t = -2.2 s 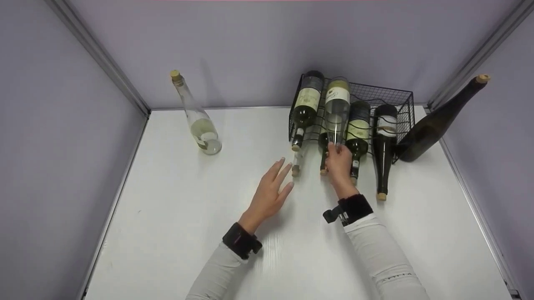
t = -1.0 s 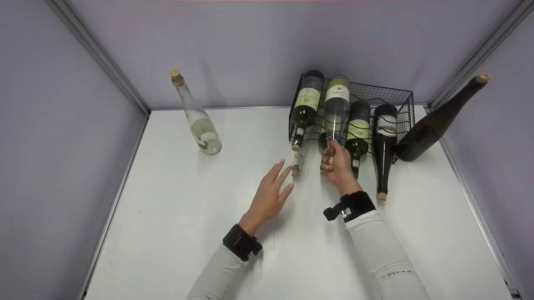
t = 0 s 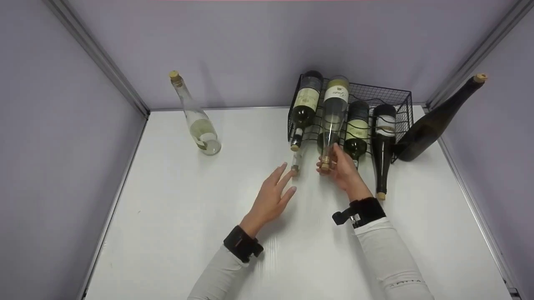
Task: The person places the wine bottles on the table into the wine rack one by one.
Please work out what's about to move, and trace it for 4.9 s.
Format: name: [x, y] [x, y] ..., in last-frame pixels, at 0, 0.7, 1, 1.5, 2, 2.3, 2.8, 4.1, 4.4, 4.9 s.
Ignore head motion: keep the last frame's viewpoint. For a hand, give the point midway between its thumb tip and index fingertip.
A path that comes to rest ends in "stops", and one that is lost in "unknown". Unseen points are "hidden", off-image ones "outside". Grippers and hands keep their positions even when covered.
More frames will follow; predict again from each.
dark wine bottle with white illustrated label: [435, 122] [435, 122] [435, 122] [435, 122] [435, 122] [435, 122] [437, 121] [443, 135] [444, 140] [439, 147]
left hand: [293, 179] [304, 183] [312, 183] [323, 186] [325, 188] [326, 188] [329, 186] [328, 184] [328, 180] [328, 173]
right hand: [329, 147] [363, 150] [380, 150] [410, 150] [430, 142] [436, 129] [438, 121] [439, 131] [436, 135] [430, 143]

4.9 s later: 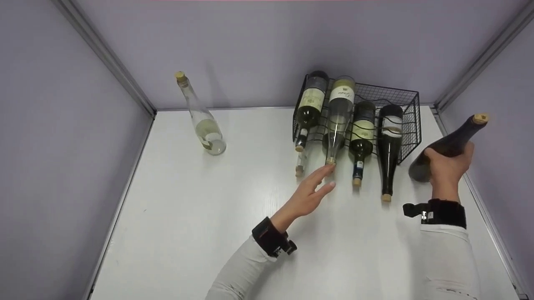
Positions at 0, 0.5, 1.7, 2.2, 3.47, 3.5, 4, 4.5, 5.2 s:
dark wine bottle with white illustrated label: [447, 148] [436, 149] [406, 176] [402, 170] [375, 142] [374, 142] [366, 139] [364, 138] [367, 134]
left hand: [333, 174] [349, 170] [363, 181] [364, 187] [355, 181] [355, 181] [353, 178] [356, 175] [363, 173]
right hand: [438, 144] [429, 150] [386, 174] [379, 176] [387, 161] [387, 161] [383, 166] stops

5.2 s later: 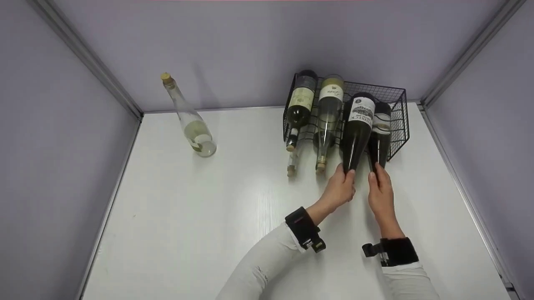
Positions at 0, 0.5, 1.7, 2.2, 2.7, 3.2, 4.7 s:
dark wine bottle with white illustrated label: [356, 133] [359, 129] [359, 118] stops
left hand: [353, 171] [356, 165] [358, 156] [359, 158] [354, 162] [353, 162] [263, 154]

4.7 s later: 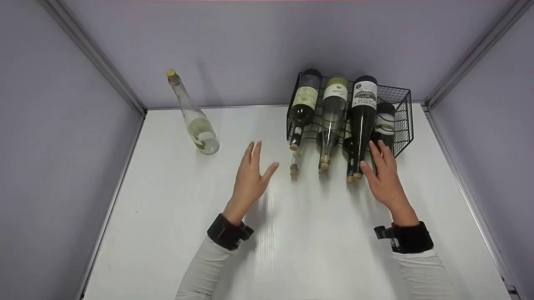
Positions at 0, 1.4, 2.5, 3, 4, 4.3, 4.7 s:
clear wine bottle with white and gold label: [194, 117] [194, 117] [198, 120] [202, 124] [222, 130] [234, 138] [245, 145]
left hand: [267, 152] [190, 126] [197, 120] [204, 126] [224, 131] [236, 137] [249, 146]
right hand: [366, 152] [317, 145] [301, 153] [289, 163] [290, 161] [293, 159] [296, 157]

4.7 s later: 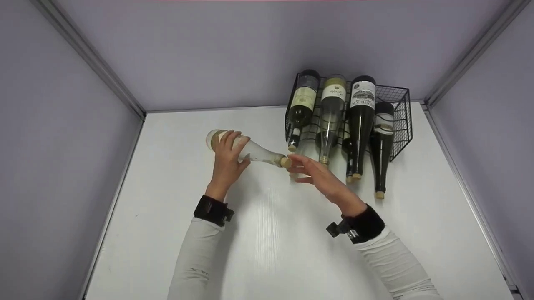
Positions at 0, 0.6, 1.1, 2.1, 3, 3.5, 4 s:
clear wine bottle with white and gold label: [243, 148] [248, 150] [252, 154] [258, 147] [297, 119] [331, 110] [362, 110]
left hand: [247, 147] [256, 153] [262, 158] [269, 154] [293, 159] [306, 159] [323, 163]
right hand: [294, 158] [283, 168] [280, 178] [291, 174] [320, 156] [344, 151] [366, 149]

